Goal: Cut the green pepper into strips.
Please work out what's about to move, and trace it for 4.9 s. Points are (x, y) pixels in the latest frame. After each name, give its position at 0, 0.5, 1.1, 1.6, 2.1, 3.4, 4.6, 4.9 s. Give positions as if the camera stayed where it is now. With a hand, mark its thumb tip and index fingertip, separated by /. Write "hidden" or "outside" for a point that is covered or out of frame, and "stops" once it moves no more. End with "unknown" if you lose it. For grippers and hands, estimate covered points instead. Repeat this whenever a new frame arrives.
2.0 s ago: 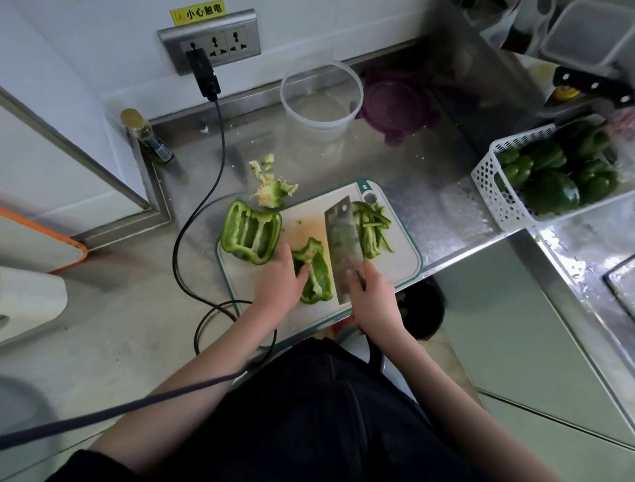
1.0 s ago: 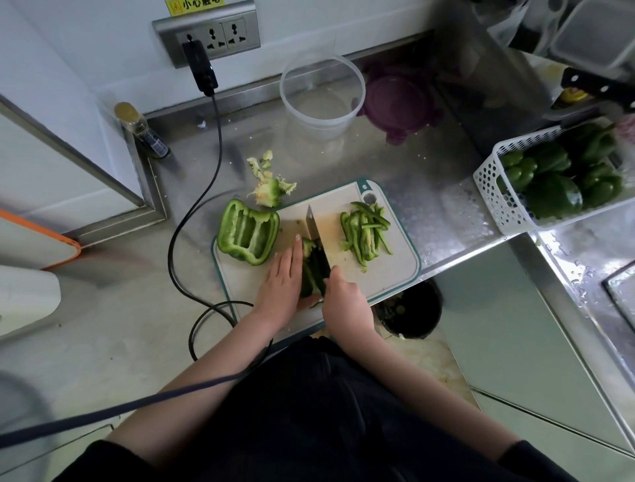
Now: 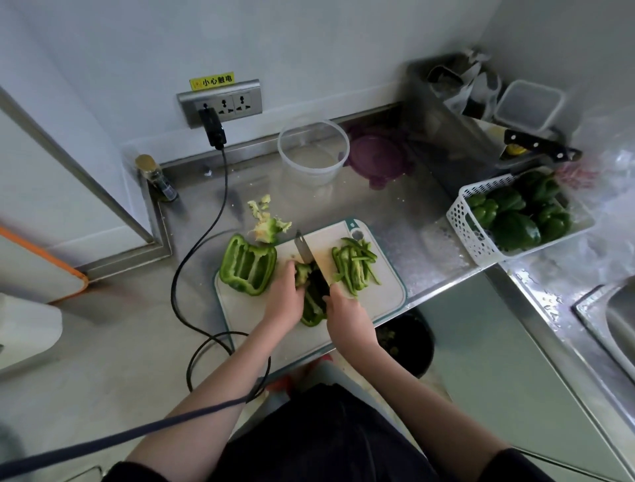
steel cleaver: (311, 261) (343, 243) (348, 240) (326, 250) (313, 253) (315, 253) (307, 259) (300, 260)
green pepper piece: (311, 295) (307, 285) (321, 282) (316, 283) (315, 292) (310, 291) stops
left hand: (305, 279)/(299, 267) (302, 270)/(295, 257) (315, 270)/(300, 262) (312, 270)/(298, 260) (313, 278)/(301, 265) (302, 272)/(294, 262) (298, 274)/(293, 271) (297, 276)/(291, 269)
right hand: (329, 298)/(331, 302) (351, 266)/(353, 275) (358, 267)/(360, 277) (344, 277)/(349, 285) (342, 289)/(334, 275) (329, 282)/(336, 293) (329, 287)/(330, 290) (330, 287)/(325, 282)

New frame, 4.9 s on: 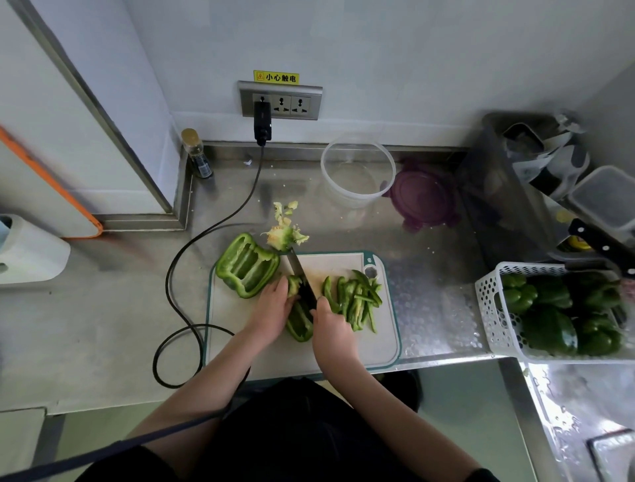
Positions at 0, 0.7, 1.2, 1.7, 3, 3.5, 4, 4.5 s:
steel cleaver: (301, 279) (336, 268) (322, 281) (325, 278) (307, 289) (304, 279) stops
right hand: (321, 317)/(318, 311) (343, 300)/(343, 310) (325, 312)/(322, 313) (326, 294)/(334, 292) (328, 316)/(319, 292) (338, 316)/(322, 280) (336, 314)/(319, 283) (332, 313)/(324, 290)

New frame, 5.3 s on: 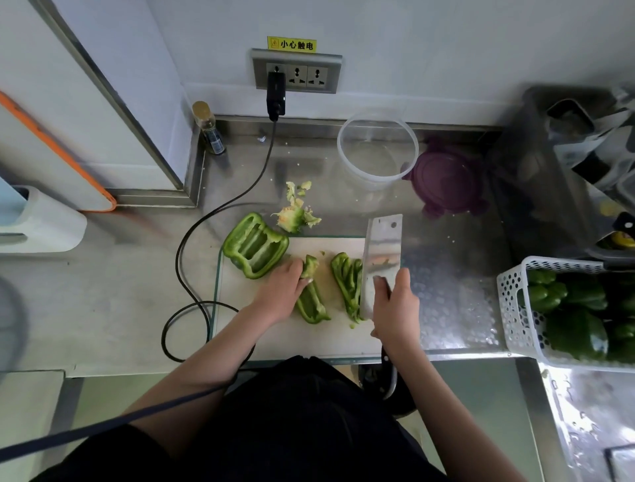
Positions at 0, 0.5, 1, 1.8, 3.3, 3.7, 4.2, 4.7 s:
steel cleaver: (382, 258) (330, 267) (321, 263) (309, 266) (308, 272) (301, 266) (335, 261) (329, 266)
green pepper piece: (311, 292) (306, 287) (305, 291) (300, 293) (304, 299) (301, 302) (297, 293) (311, 284)
pile of green pepper strips: (353, 285) (353, 285) (353, 285) (353, 285) (353, 285) (353, 285) (368, 281) (362, 283)
left hand: (308, 275)/(300, 273) (296, 268)/(297, 260) (299, 270)/(296, 268) (294, 272)/(290, 272) (295, 273)/(289, 276) (290, 282)/(287, 280) (288, 269)/(288, 264) (301, 265)/(302, 262)
right hand: (379, 276)/(386, 283) (333, 285)/(339, 288) (324, 290)/(329, 291) (328, 309)/(323, 285) (330, 312)/(325, 289) (328, 307)/(321, 285) (347, 294)/(350, 276) (335, 284)/(344, 285)

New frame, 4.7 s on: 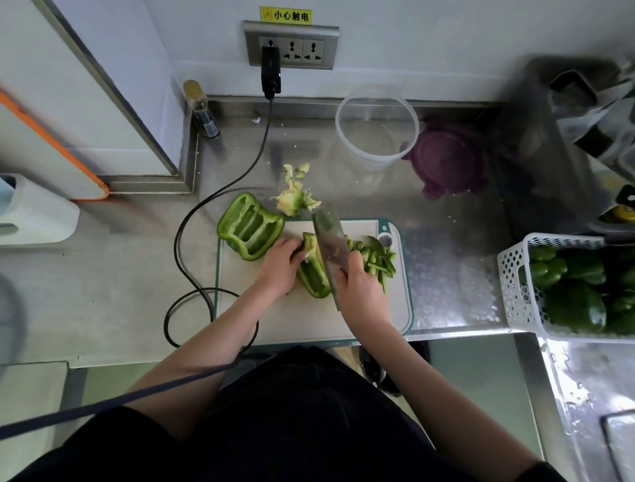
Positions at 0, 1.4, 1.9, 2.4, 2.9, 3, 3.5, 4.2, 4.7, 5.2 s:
steel cleaver: (331, 248) (312, 240) (310, 240) (327, 258) (321, 244) (321, 244) (313, 241) (303, 236) (343, 243) (329, 245)
green pepper piece: (314, 267) (309, 275) (310, 273) (307, 271) (303, 275) (304, 275) (302, 277) (301, 275) (303, 279) (308, 275)
left hand: (302, 249)/(304, 246) (302, 256)/(300, 258) (298, 252)/(297, 244) (295, 254)/(295, 255) (297, 256)/(303, 252) (297, 255)/(304, 251) (298, 253)/(301, 248) (298, 261)/(297, 264) (298, 262)/(295, 254) (295, 263)/(297, 250)
right hand: (339, 266)/(347, 268) (338, 288)/(331, 252) (340, 284)/(331, 254) (347, 294)/(346, 278) (329, 271)/(335, 269) (328, 271)/(333, 267) (325, 283)/(328, 264) (329, 277)/(322, 248) (353, 271)/(358, 266) (335, 269)/(342, 271)

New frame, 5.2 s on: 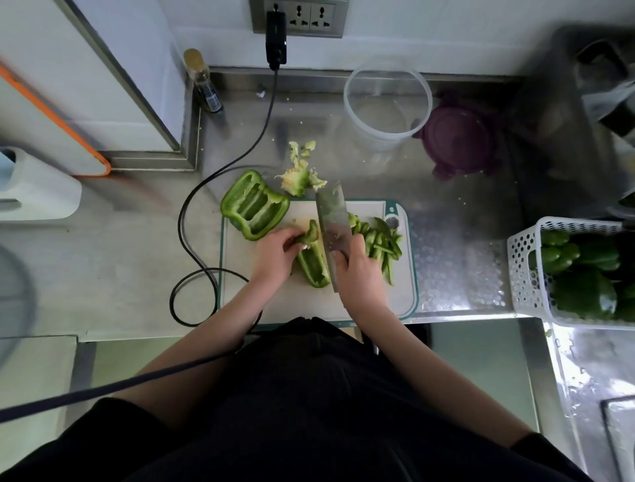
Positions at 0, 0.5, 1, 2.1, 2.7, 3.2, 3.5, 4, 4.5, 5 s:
steel cleaver: (334, 226) (324, 224) (313, 225) (330, 234) (329, 224) (322, 225) (315, 225) (317, 232) (310, 231) (309, 235)
green pepper piece: (313, 256) (310, 257) (308, 255) (315, 263) (315, 261) (312, 265) (309, 261) (314, 262) (311, 264) (300, 263)
left hand: (300, 244)/(302, 231) (298, 241)/(303, 229) (296, 243)/(301, 240) (305, 250)/(307, 242) (303, 249)/(306, 240) (303, 249)/(305, 239) (303, 250)/(303, 245) (301, 249)/(302, 241) (295, 249)/(300, 240) (282, 250)/(282, 240)
right hand: (340, 250)/(347, 252) (331, 254)/(338, 250) (335, 271)/(332, 244) (336, 262)/(344, 264) (334, 258)/(340, 253) (329, 262)/(336, 255) (334, 272)/(331, 246) (335, 275)/(336, 259) (339, 280)/(333, 256) (332, 274)/(331, 250)

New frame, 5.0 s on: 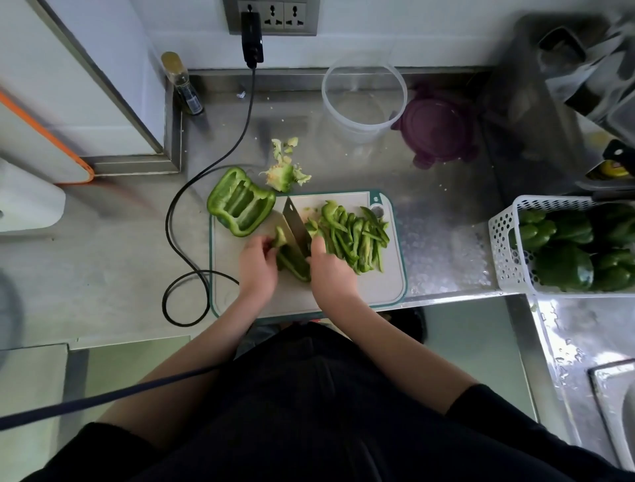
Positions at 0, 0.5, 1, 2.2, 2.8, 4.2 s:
steel cleaver: (297, 228) (321, 228) (301, 230) (297, 228) (287, 230) (306, 226)
left hand: (271, 245)/(270, 236) (286, 252)/(282, 247) stops
right hand: (322, 265)/(319, 241) (329, 255)/(336, 254) (312, 265)/(319, 259) (310, 265)/(315, 258) (320, 271)/(311, 247) (322, 249)/(328, 246)

